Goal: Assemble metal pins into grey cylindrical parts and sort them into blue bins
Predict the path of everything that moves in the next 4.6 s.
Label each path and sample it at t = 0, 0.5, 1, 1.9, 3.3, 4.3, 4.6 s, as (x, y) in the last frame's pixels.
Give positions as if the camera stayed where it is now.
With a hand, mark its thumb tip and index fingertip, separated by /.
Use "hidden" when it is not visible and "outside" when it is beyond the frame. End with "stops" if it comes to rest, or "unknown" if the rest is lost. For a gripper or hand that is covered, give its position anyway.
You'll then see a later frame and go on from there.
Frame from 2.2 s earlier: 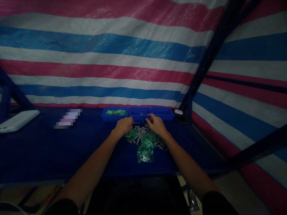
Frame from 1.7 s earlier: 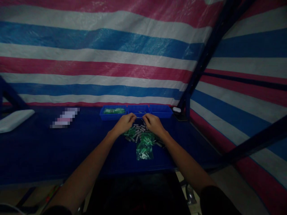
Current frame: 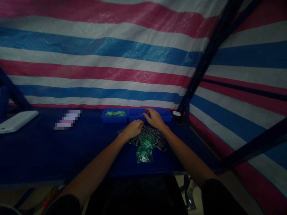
left hand: (142, 125)/(144, 125) (139, 128)/(144, 125) (140, 126)/(138, 125) (141, 122)/(142, 120) (140, 125)/(142, 123) (139, 130)/(142, 129) (140, 128)/(140, 128)
right hand: (144, 115)/(145, 113) (150, 127)/(147, 126) (147, 124)/(144, 123) (145, 123)/(145, 123) (145, 125)/(144, 125) (157, 116)/(159, 112) (145, 124)/(145, 120)

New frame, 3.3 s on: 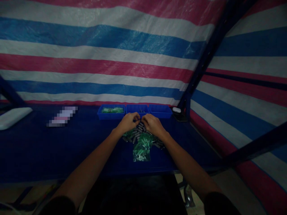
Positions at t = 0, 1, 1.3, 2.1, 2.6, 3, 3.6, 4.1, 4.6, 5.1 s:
left hand: (138, 121)/(140, 120) (137, 126)/(141, 126) (137, 125)/(138, 124) (136, 125)/(133, 125) (135, 115)/(136, 115) (137, 115)/(138, 116) (127, 128)/(134, 128) (131, 125)/(132, 124) (135, 115)/(135, 122) (138, 117)/(137, 117)
right hand: (143, 121)/(142, 122) (155, 112)/(158, 108) (143, 120)/(143, 117) (143, 110)/(144, 106) (138, 120)/(137, 118) (138, 118)/(139, 116) (144, 116)/(145, 111) (137, 121)/(137, 118) (138, 120)/(136, 118) (140, 116)/(138, 118)

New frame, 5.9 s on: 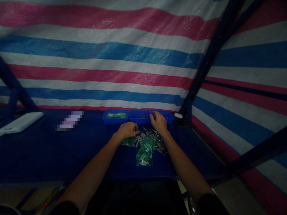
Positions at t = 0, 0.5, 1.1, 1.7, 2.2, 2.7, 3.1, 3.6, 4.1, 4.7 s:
grey cylindrical part: hidden hidden (140, 123) (142, 121) (148, 116) hidden hidden hidden hidden hidden
left hand: (139, 132)/(137, 131) (137, 132)/(138, 129) (139, 120)/(138, 126) (140, 123)/(141, 122) (140, 131)/(141, 129) (137, 120)/(139, 120) (141, 123)/(141, 121) (141, 129)/(140, 128) (139, 126)/(140, 126) (140, 120)/(141, 121)
right hand: (151, 115)/(152, 112) (145, 121)/(144, 120) (141, 125)/(140, 124) (142, 124)/(142, 123) (148, 119)/(149, 116) (142, 125)/(140, 123) (143, 121)/(142, 124) (145, 117)/(146, 114) (141, 126)/(139, 122) (142, 123)/(141, 121)

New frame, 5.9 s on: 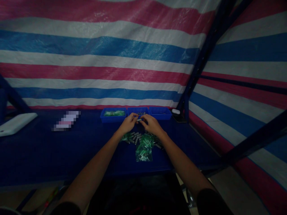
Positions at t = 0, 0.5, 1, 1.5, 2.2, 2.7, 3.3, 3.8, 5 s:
metal pin: hidden hidden hidden hidden (140, 124) (140, 118) (140, 116) hidden hidden
left hand: (137, 118)/(139, 117) (143, 131)/(144, 131) (137, 123)/(138, 126) (139, 119)/(139, 119) (136, 124)/(137, 125) (138, 119)/(140, 119) (138, 116)/(134, 117) (144, 131)/(146, 131) (138, 118)/(140, 118)
right hand: (141, 121)/(140, 120) (144, 111)/(145, 110) (140, 126)/(139, 123) (140, 119)/(140, 122) (143, 122)/(142, 120) (141, 119)/(141, 122) (143, 117)/(142, 120) (159, 112)/(162, 110) (142, 119)/(141, 120)

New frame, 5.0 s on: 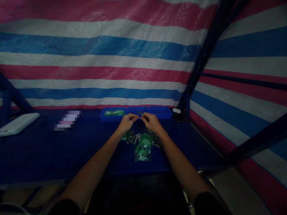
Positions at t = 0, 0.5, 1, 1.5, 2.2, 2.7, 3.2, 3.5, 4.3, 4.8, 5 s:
metal pin: hidden hidden hidden hidden hidden (138, 121) (161, 107) hidden hidden hidden hidden
left hand: (137, 118)/(139, 118) (136, 116)/(137, 115) (144, 130)/(145, 129) (137, 121)/(138, 123) (144, 131)/(144, 132) (134, 119)/(136, 120) (145, 132)/(145, 131) (142, 128)/(142, 130) (140, 119)/(140, 122) (145, 129)/(146, 130) (139, 123)/(140, 125)
right hand: (141, 119)/(140, 119) (142, 116)/(142, 120) (159, 110)/(162, 109) (140, 122)/(140, 121) (159, 110)/(161, 108) (140, 122)/(139, 121) (158, 108)/(159, 108) (151, 115)/(151, 114) (144, 117)/(145, 121) (156, 111)/(157, 110) (146, 120)/(145, 118)

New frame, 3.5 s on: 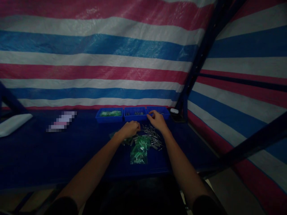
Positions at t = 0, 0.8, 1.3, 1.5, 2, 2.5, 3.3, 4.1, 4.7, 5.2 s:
metal pin: hidden hidden hidden (139, 123) (138, 120) (148, 113) hidden hidden hidden hidden
left hand: (139, 129)/(140, 130) (137, 120)/(138, 122) (143, 130)/(143, 130) (137, 124)/(137, 126) (135, 118)/(136, 123) (138, 121)/(139, 123) (135, 127)/(136, 128) (142, 129)/(144, 128) (135, 119)/(135, 124) (137, 118)/(137, 123)
right hand: (148, 115)/(149, 114) (141, 117)/(142, 122) (154, 112)/(155, 110) (143, 120)/(143, 118) (141, 120)/(141, 121) (147, 114)/(146, 116) (142, 122)/(141, 122) (154, 111)/(157, 114) (138, 122)/(138, 123) (141, 116)/(143, 123)

